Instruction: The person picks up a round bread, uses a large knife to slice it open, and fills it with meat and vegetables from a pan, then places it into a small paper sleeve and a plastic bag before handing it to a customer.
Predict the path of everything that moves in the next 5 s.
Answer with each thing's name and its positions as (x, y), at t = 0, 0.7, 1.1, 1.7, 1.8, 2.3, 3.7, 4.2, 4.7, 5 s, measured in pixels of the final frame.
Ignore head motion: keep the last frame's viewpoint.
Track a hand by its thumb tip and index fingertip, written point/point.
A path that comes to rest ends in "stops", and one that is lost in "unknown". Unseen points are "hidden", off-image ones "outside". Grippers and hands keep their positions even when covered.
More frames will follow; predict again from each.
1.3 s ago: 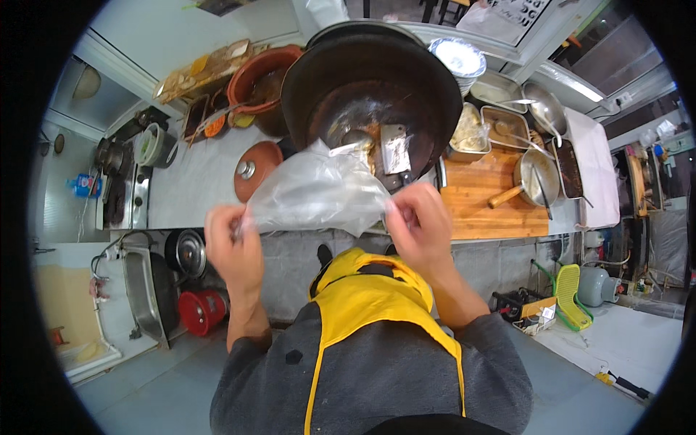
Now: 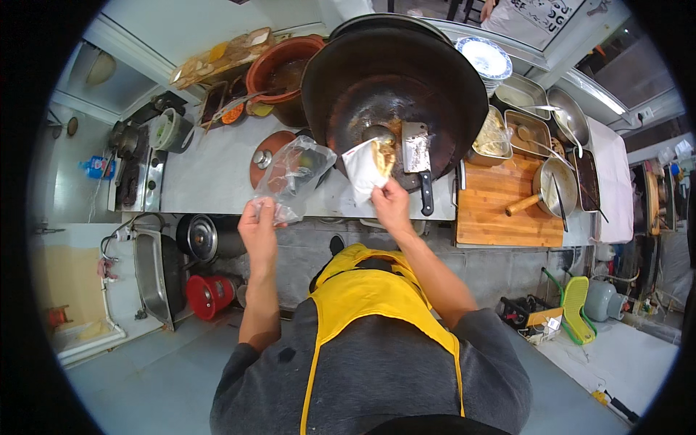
clear plastic bag: (291, 176) (391, 173) (435, 183) (451, 198) (457, 201) (491, 234) (634, 247) (630, 228) (632, 235) (632, 216)
stuffed bread in white paper sleeve: (370, 166) (400, 166) (457, 181) (474, 204) (477, 204) (514, 232) (629, 243) (623, 224) (634, 235) (634, 219)
left hand: (269, 200)/(272, 201) (417, 273)/(421, 259) (402, 202)/(404, 198) (452, 206)/(467, 197) (455, 204)/(471, 198) (516, 226)/(524, 225) (637, 232)/(636, 237) (636, 218)/(633, 222) (631, 223)/(630, 225) (636, 213)/(635, 215)
right hand: (375, 189)/(372, 183) (420, 209)/(415, 191) (468, 226)/(468, 209) (474, 256)/(484, 239) (475, 270)/(486, 255) (569, 304)/(578, 298) (649, 271)/(652, 269) (654, 249)/(653, 247) (656, 241)/(656, 239) (660, 214)/(661, 212)

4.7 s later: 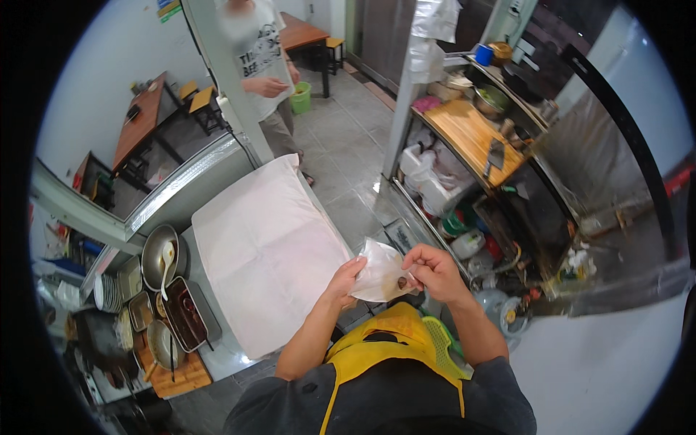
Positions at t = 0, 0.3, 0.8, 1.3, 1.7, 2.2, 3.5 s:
clear plastic bag: (383, 272) (380, 231) (366, 141) (320, 94) (309, 94) (309, 94) hidden
stuffed bread in white paper sleeve: (381, 273) (382, 236) (369, 146) (321, 99) (309, 97) (309, 97) hidden
left hand: (361, 259)/(373, 256) (370, 229)/(380, 228) (380, 222)/(384, 223) (365, 189)/(368, 191) (366, 187)/(363, 186) outside (392, 157)/(391, 160)
right hand: (409, 266)/(404, 264) (403, 190)/(398, 187) (373, 98)/(368, 98) (345, 60)/(343, 58) (419, 195)/(421, 196) (459, 254)/(458, 258) (416, 242)/(412, 245)

